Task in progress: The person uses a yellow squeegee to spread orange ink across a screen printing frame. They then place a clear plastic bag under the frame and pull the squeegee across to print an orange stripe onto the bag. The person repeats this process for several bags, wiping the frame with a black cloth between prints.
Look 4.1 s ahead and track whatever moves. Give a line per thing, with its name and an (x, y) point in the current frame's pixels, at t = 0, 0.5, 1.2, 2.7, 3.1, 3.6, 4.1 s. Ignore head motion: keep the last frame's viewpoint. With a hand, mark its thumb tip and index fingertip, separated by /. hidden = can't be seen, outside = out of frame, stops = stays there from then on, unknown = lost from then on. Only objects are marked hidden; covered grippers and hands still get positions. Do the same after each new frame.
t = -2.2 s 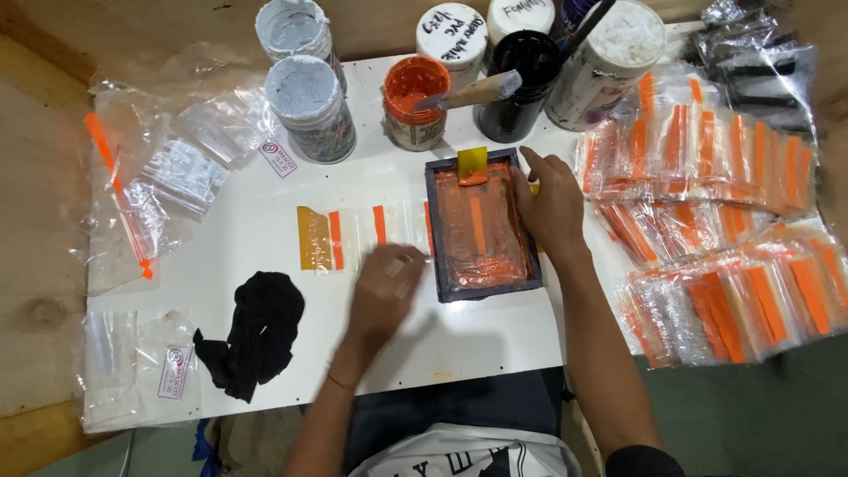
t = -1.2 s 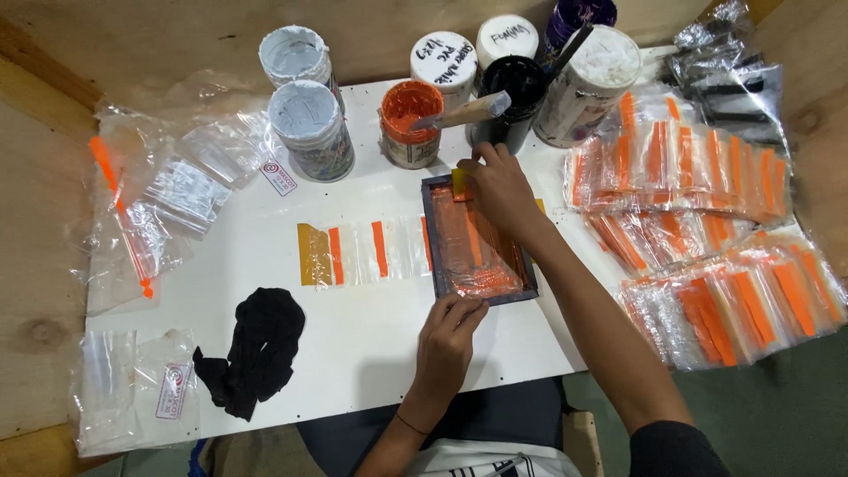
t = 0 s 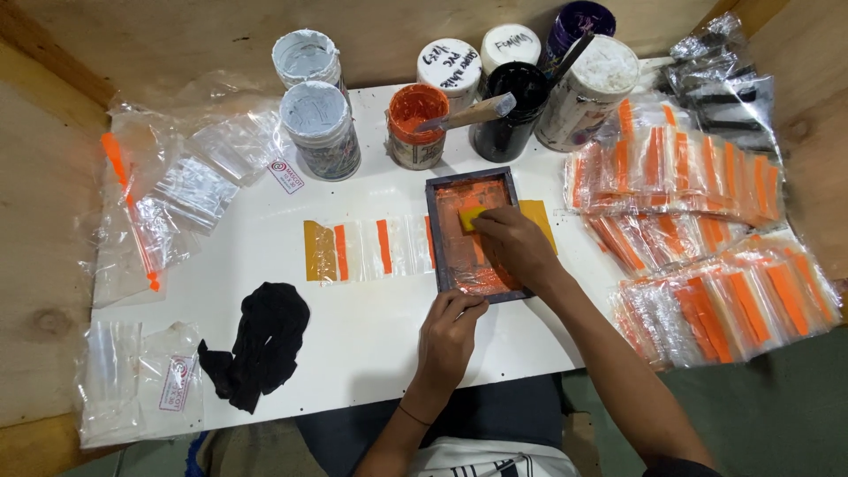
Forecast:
yellow squeegee: (473, 219) (478, 232) (481, 253) (463, 209) (464, 231) (471, 265) (485, 240)
right hand: (481, 236)/(475, 224) (480, 245)/(476, 239) (486, 269)/(478, 259) (468, 206)/(463, 207) (471, 234)/(463, 235) (479, 278)/(472, 275) (495, 237)/(486, 240)

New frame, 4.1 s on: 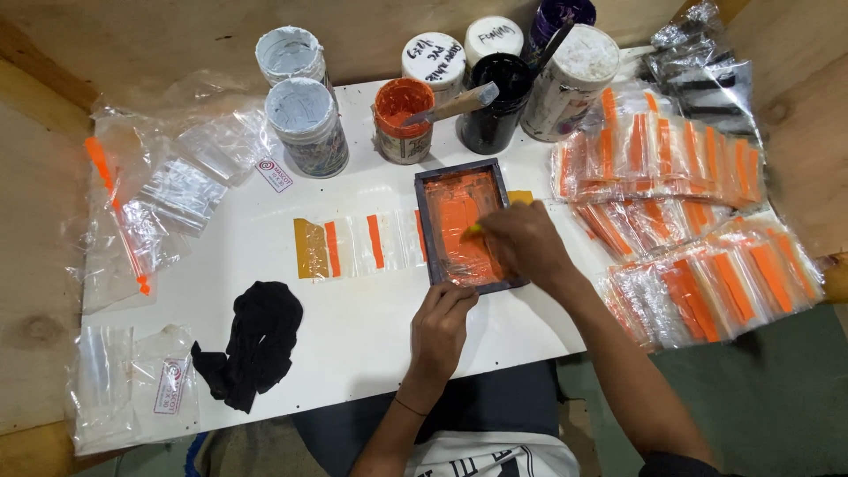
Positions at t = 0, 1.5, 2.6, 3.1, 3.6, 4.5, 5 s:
yellow squeegee: (474, 231) (480, 215) (493, 231) (468, 214) (482, 261) (474, 178) (486, 220)
right hand: (484, 227)/(476, 230) (481, 225)/(481, 222) (500, 229)/(494, 229) (476, 217)/(469, 220) (497, 269)/(487, 265) (478, 180)/(474, 178) (491, 227)/(488, 223)

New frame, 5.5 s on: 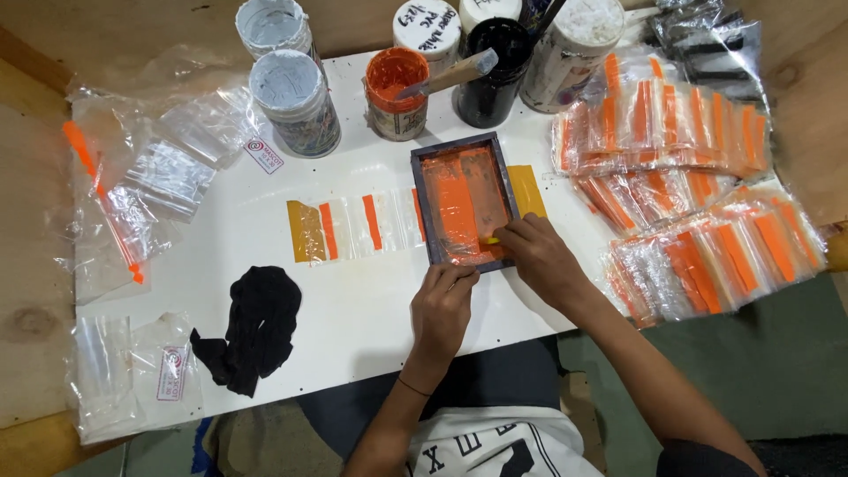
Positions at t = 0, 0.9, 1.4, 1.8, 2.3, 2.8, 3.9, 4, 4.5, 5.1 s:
yellow squeegee: (494, 240) (434, 171) (455, 237) (472, 224) (460, 151) (463, 204) (456, 186) (461, 193) (464, 191) (461, 184)
right hand: (504, 245)/(494, 239) (448, 170)/(441, 171) (473, 236)/(457, 237) (496, 219)/(476, 217) (472, 153)/(460, 149) (476, 203)/(465, 200) (462, 191)/(459, 191) (465, 199)/(460, 199) (474, 194)/(467, 194) (475, 185)/(469, 192)

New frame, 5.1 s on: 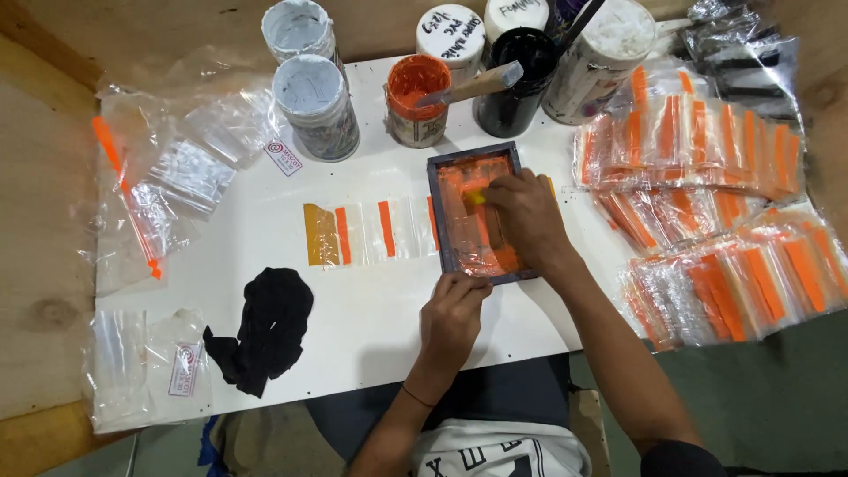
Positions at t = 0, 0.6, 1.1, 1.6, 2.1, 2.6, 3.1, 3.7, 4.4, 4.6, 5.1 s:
yellow squeegee: (477, 196) (475, 208) (486, 253) (475, 175) (472, 163) (472, 163) (472, 163) (472, 163) (472, 163) (472, 163) (478, 157)
left hand: (481, 291)/(490, 291) (480, 289)/(490, 290) (482, 290)/(492, 291) (479, 293)/(490, 292) (480, 294)/(489, 292) (477, 300)/(489, 291) (325, 226)/(327, 215) stops
right hand: (492, 198)/(484, 204) (485, 214)/(481, 215) (503, 259)/(489, 259) (495, 177)/(476, 172) (497, 154)/(496, 136) (513, 189)/(522, 162) (509, 189)/(517, 168) (513, 189)/(518, 170) stops

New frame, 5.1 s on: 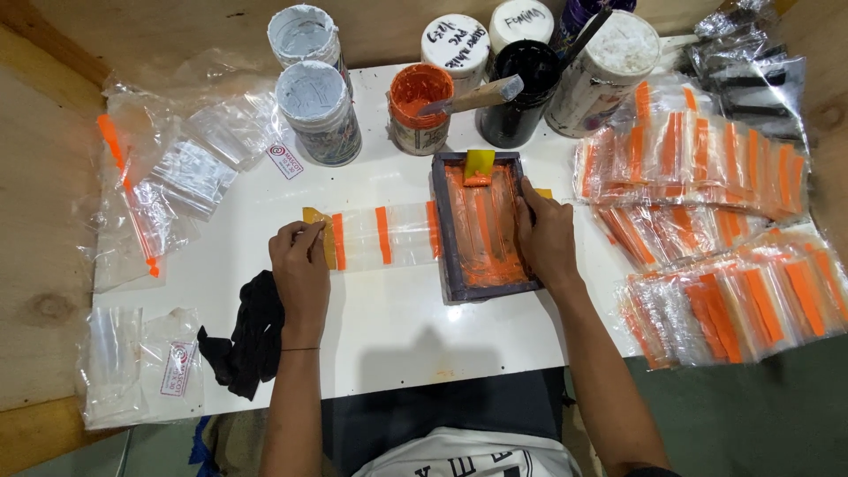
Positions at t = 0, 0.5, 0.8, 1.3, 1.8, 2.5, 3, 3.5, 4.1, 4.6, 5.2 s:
yellow squeegee: (480, 167) (480, 166) (404, 265) (375, 332) (385, 334) stops
screen printing frame: (488, 227) (488, 226) (459, 296) (438, 328) (447, 333) stops
strip of clear bags with orange stripes: (415, 233) (412, 237) (405, 236) (405, 236) (408, 234) (404, 231) (406, 228) (487, 218) (785, 311) (820, 321) (790, 310)
left hand: (320, 235)/(322, 226) (318, 234)/(322, 226) (315, 234)/(320, 227) (314, 235)/(318, 227) (314, 235)/(313, 223) (311, 232)/(309, 222) (315, 233)/(313, 221) (378, 245)/(371, 218) (651, 333)/(648, 304) (717, 354)/(710, 317) (720, 349)/(712, 312)
right hand: (518, 200)/(522, 181) (519, 201)/(522, 181) (453, 244)/(430, 226) (412, 296)/(399, 285) (492, 210)/(494, 195) (494, 205)/(491, 191) (495, 203)/(504, 178) (612, 199)/(623, 167) outside outside outside

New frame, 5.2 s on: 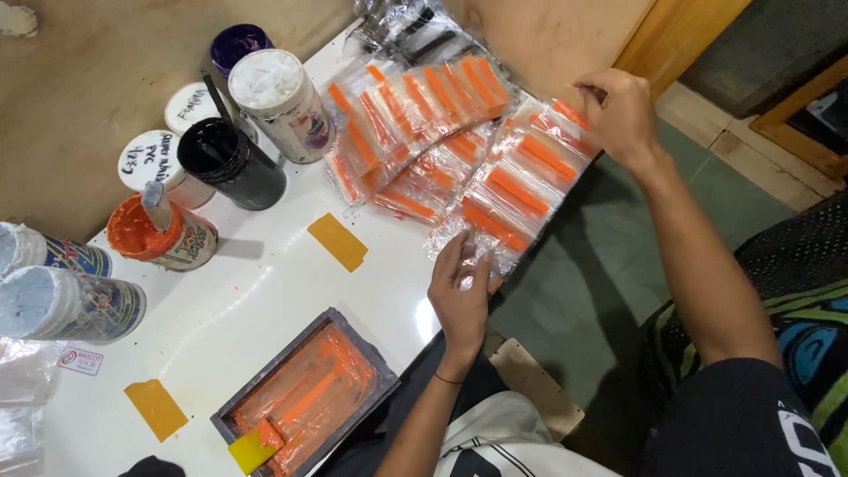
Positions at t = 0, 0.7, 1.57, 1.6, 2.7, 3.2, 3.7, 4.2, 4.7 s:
strip of clear bags with orange stripes: (527, 182) (515, 191) (528, 203) stops
black cloth: (152, 469) (152, 469) (152, 469) (152, 469) (201, 454) (159, 378) (223, 319) (175, 385) (304, 216)
left hand: (485, 254)/(465, 229) (490, 268)/(468, 241) outside/(163, 473) outside outside/(105, 476) outside/(116, 471) (157, 457)/(145, 443) (164, 450)/(153, 437) (169, 449)/(153, 435)
right hand: (587, 90)/(573, 86) (572, 119)/(570, 120) (204, 404)/(192, 396) (194, 419)/(181, 412) (213, 438)/(200, 458) (165, 393)/(157, 360) (237, 311)/(220, 312) (190, 384)/(173, 390) (316, 213)/(310, 208)

